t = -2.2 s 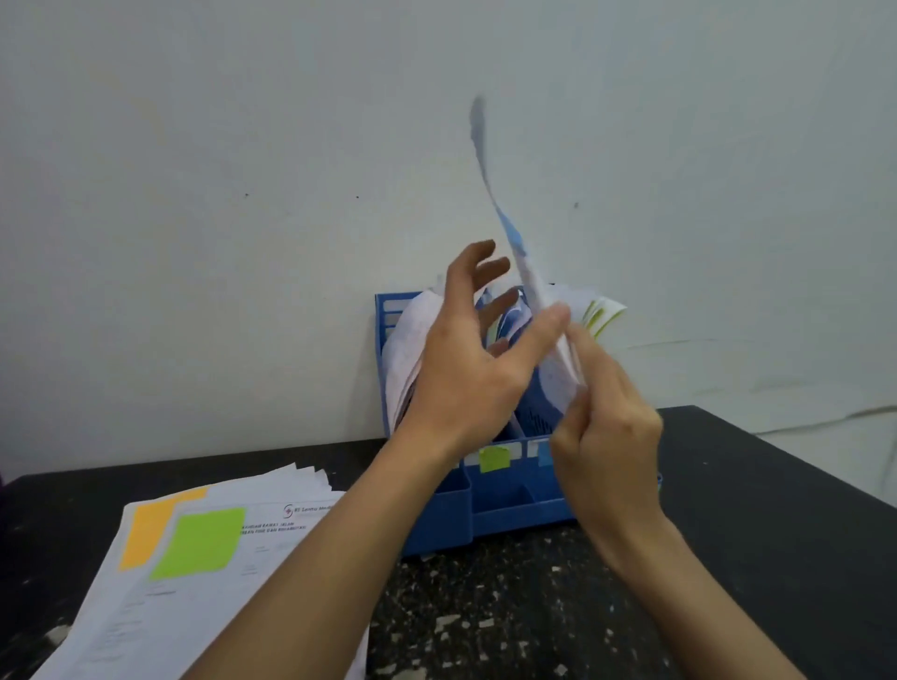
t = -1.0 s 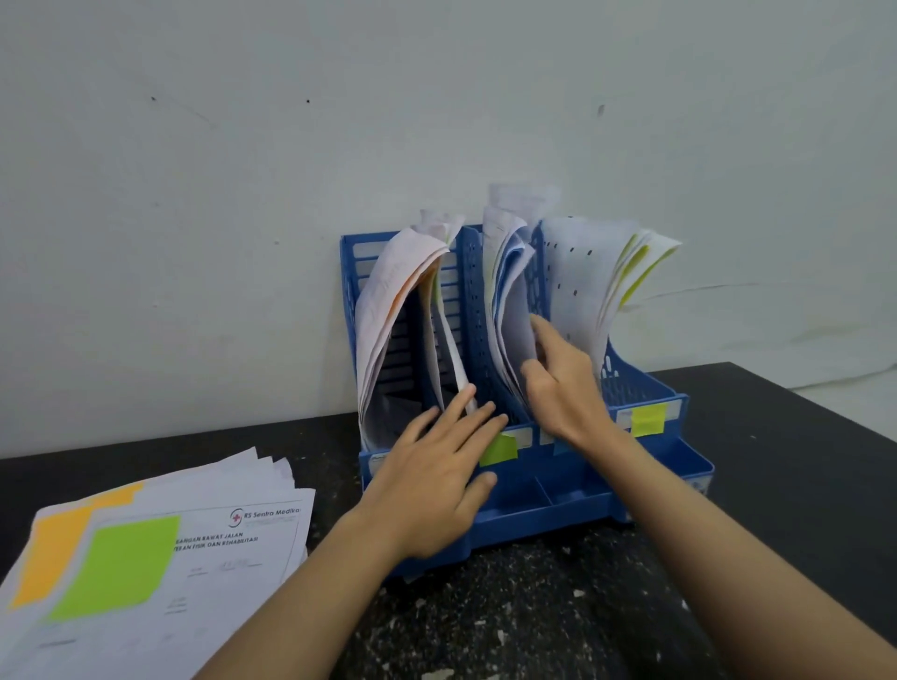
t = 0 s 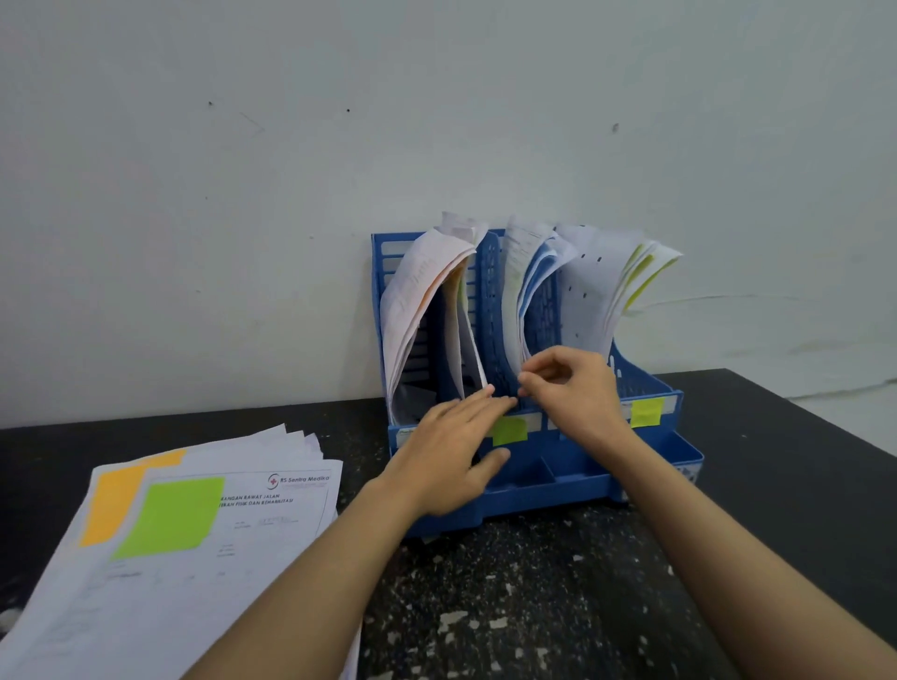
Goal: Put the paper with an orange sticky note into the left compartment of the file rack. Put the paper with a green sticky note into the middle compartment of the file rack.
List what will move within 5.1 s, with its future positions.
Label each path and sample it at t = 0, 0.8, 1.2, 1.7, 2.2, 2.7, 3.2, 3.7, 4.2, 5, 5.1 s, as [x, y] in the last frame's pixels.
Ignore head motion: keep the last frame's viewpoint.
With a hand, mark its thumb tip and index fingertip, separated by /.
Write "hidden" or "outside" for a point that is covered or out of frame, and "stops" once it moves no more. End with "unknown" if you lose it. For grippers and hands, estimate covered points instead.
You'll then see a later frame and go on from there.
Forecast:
hospital form with green sticky note: [189, 582] [189, 582] [241, 626] [240, 604] [237, 573] [336, 491] [389, 318] [469, 320] [622, 232] [473, 238] [479, 283]
left hand: [512, 443]/[519, 385] [155, 558]/[163, 530] [143, 583]/[156, 577] [105, 555]/[70, 509] [81, 550]/[99, 530] [225, 489]/[208, 443] [367, 359]/[331, 285] [402, 324]/[350, 248] [485, 362]/[501, 293] [432, 362]/[482, 313] [431, 369]/[474, 324]
right hand: [522, 373]/[521, 374] [311, 507]/[305, 508] [312, 532]/[336, 542] [322, 498]/[303, 481] [314, 531]/[289, 494] [412, 439]/[450, 379] [358, 520]/[401, 364] [507, 446]/[510, 378] [675, 300]/[652, 329] [476, 298]/[493, 252] [462, 333]/[500, 280]

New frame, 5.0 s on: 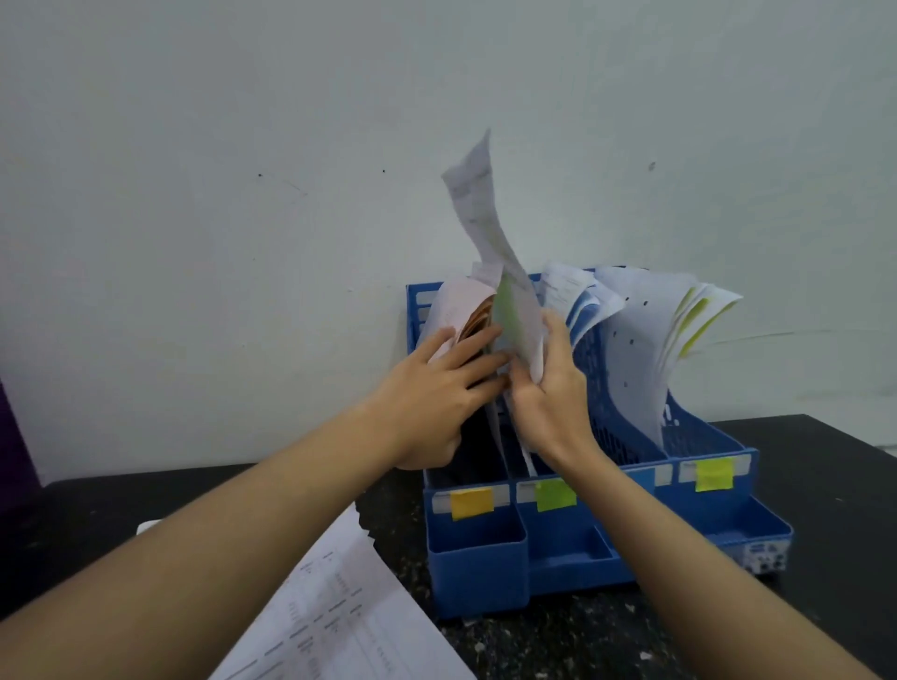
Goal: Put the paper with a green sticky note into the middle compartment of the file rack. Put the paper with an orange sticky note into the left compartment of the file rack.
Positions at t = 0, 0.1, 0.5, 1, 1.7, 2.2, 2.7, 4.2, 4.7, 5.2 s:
hospital form with green sticky note: [507, 287] [516, 332] [525, 354] [501, 353] [498, 386] [498, 386] [498, 386] [498, 386] hidden hidden
paper with orange sticky note: [329, 617] [329, 617] [329, 617] [329, 617] [329, 617] outside outside [289, 420] [408, 287] [490, 306]
left hand: [468, 420]/[520, 366] [466, 427]/[511, 377] [461, 427]/[509, 371] [453, 428]/[500, 373] [307, 521]/[320, 482] [182, 626]/[156, 588] [162, 593]/[113, 555] [206, 415]/[206, 340] [333, 274]/[329, 196] [506, 411]/[474, 338]
right hand: [512, 351]/[528, 303] [499, 388]/[537, 329] [534, 426]/[542, 406] [496, 426]/[514, 417] [392, 510]/[379, 518] [335, 614]/[346, 552] [354, 552]/[342, 533] [415, 442]/[425, 385] [508, 408]/[498, 350] [484, 388]/[473, 326]

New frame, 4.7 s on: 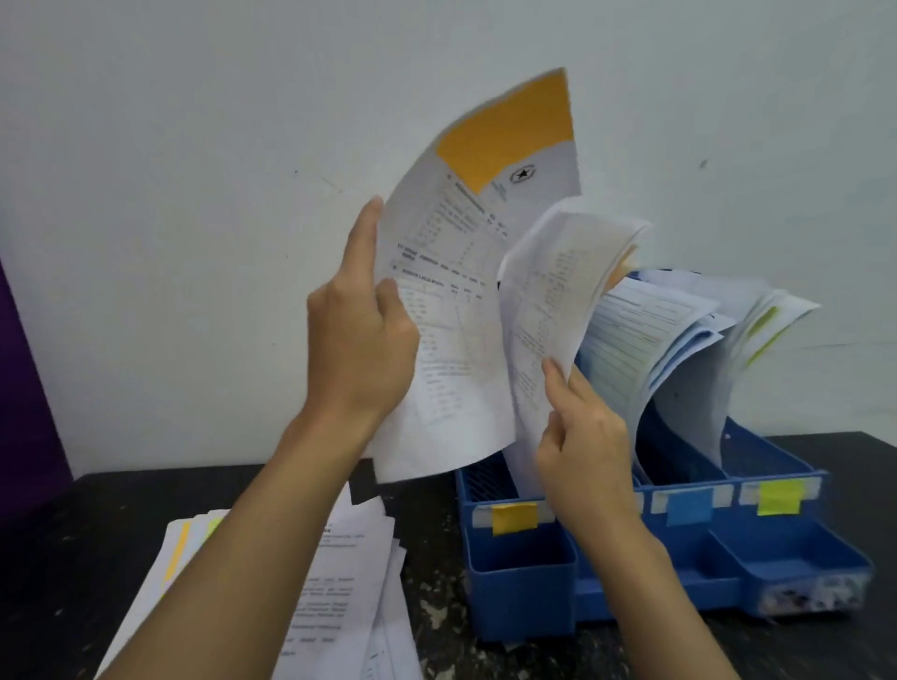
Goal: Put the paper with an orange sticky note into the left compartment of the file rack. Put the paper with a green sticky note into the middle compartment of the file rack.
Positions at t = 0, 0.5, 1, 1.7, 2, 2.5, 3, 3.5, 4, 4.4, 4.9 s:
paper with orange sticky note: [455, 287] [538, 309] [487, 350] [487, 364] stops
letter with green sticky note: [322, 603] [322, 603] [322, 603] [322, 603] [322, 603] outside outside outside [369, 616] [493, 379] [683, 308]
left hand: [382, 273]/[381, 189] [554, 421]/[519, 343] [512, 471]/[477, 368] [369, 525]/[352, 466] [208, 618]/[191, 587] [181, 644]/[170, 606] [189, 607]/[201, 587] [170, 575]/[187, 564] [350, 543]/[358, 506] [488, 470]/[466, 364] [591, 529]/[550, 406]
right hand: [556, 419]/[546, 356] [533, 397]/[523, 330] [515, 437]/[497, 415] [450, 469]/[432, 473] [370, 618]/[381, 629] [397, 608]/[390, 597] [400, 600]/[385, 583] [397, 586]/[383, 554] [515, 516]/[579, 432] [556, 582]/[545, 467] [761, 466]/[720, 366]

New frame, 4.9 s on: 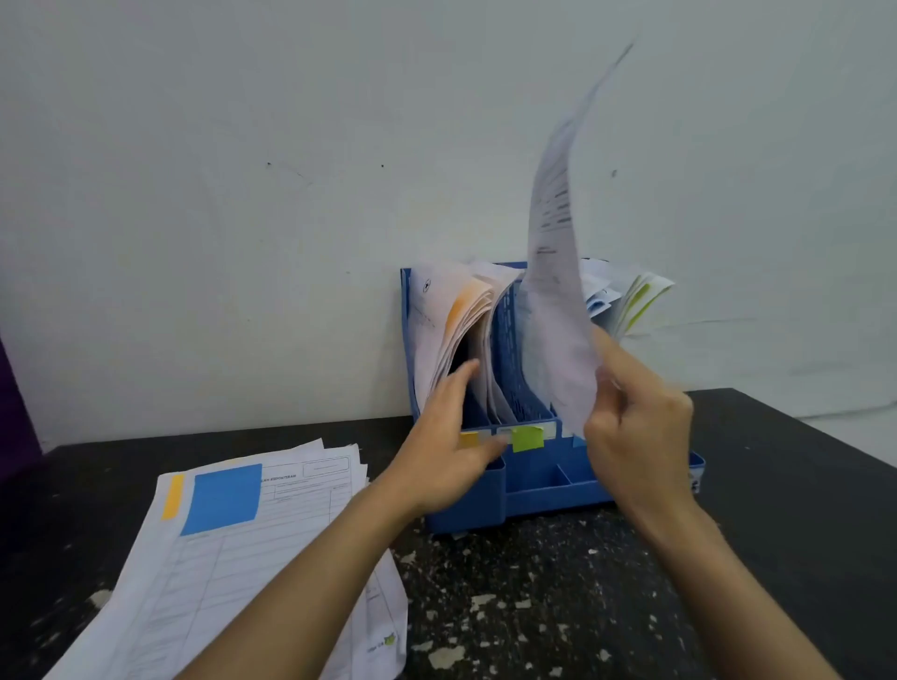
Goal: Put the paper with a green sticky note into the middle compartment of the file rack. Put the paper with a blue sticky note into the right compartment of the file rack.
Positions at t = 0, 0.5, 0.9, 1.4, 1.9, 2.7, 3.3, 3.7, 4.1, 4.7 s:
letter with green sticky note: [558, 273] [557, 281] [498, 307] [493, 333] [489, 331] [530, 329] stops
left hand: [509, 430]/[484, 350] [489, 463]/[478, 410] [488, 463]/[479, 408] [490, 461]/[478, 407] [489, 459]/[478, 405] [490, 459]/[477, 405] [490, 460]/[477, 406] [489, 461]/[476, 409] [434, 451]/[437, 403] [192, 554]/[188, 523]
right hand: [606, 373]/[583, 312] [577, 345]/[565, 320] [500, 378]/[486, 374] [503, 367]/[504, 382] [494, 389]/[499, 378] [551, 371]/[569, 346] [496, 384]/[488, 339] [505, 387]/[495, 341] [442, 399]/[426, 393] [360, 512]/[358, 500]

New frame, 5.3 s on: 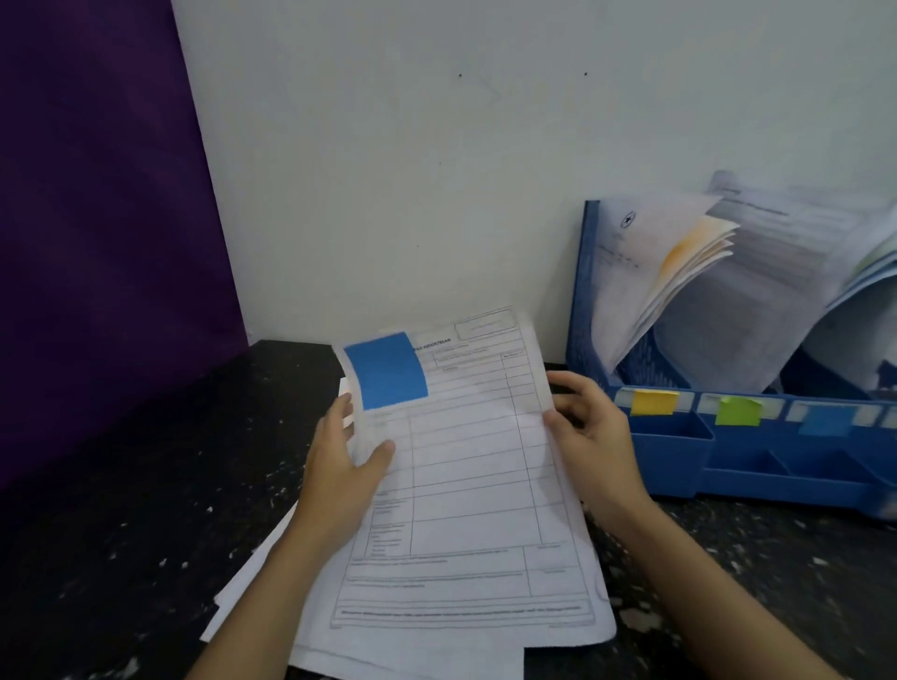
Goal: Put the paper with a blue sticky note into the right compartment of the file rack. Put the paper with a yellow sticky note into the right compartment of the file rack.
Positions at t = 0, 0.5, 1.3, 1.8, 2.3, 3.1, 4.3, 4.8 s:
table form with blue sticky note: [462, 470] [532, 390] [874, 352] outside outside outside [838, 282] [871, 282]
left hand: [393, 437]/[357, 388] [435, 409]/[452, 391] [810, 451]/[847, 311] [895, 459]/outside [822, 380]/[867, 331] [780, 257]/[759, 283] [729, 277]/[774, 277] [710, 298]/[771, 286]
right hand: [542, 408]/[539, 372] [638, 350]/[654, 320] [823, 375]/[816, 281] outside outside outside [767, 347]/[755, 323] [795, 341]/[770, 327]

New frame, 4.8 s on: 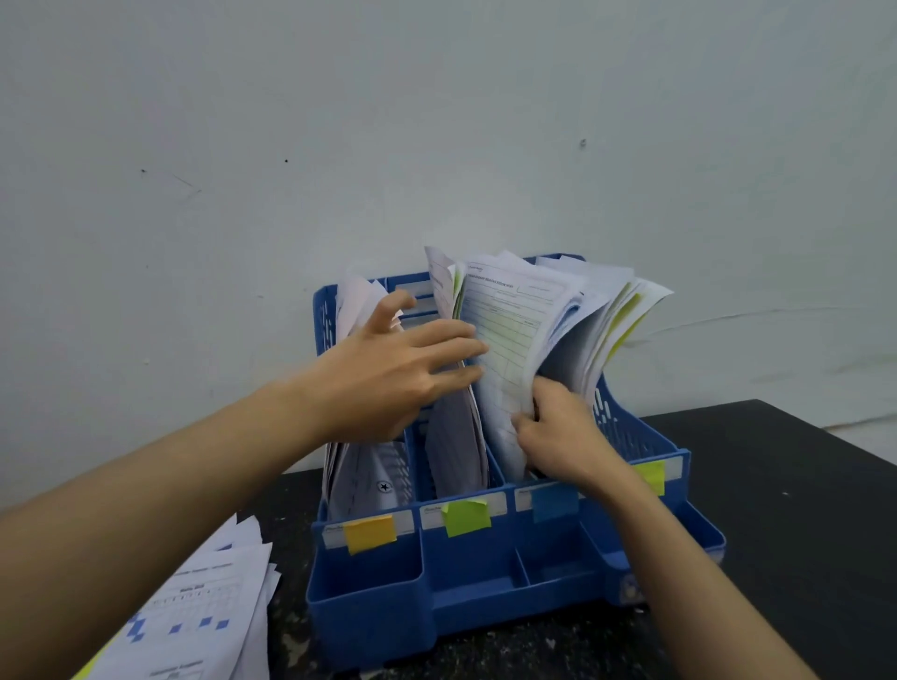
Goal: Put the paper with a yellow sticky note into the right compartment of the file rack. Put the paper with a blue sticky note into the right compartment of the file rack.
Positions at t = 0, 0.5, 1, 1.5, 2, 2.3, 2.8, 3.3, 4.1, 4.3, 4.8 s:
letter with green sticky note: [454, 407] [480, 326] [473, 354] [470, 353] [470, 355] [469, 352] [471, 354] [473, 357] [464, 362] stops
table form with blue sticky note: [554, 344] [590, 329] [581, 338] [567, 343] [567, 346] [577, 347] stops
left hand: [410, 390]/[465, 365] [497, 421]/[510, 408] [515, 441]/[467, 392] [508, 440]/[468, 392] [509, 440]/[473, 400] [509, 441]/[474, 403] [513, 448]/[475, 405] [514, 446]/[478, 412] [365, 597]/[369, 546] [172, 669]/[182, 637] outside
right hand: [517, 413]/[499, 399] [575, 399]/[570, 401] [587, 410]/[593, 409] [541, 412]/[554, 418] [546, 412]/[566, 417] [574, 413]/[590, 426] [564, 438]/[597, 451] [585, 433]/[590, 437] [421, 522]/[414, 549] [306, 595]/[290, 635] outside/[210, 640]

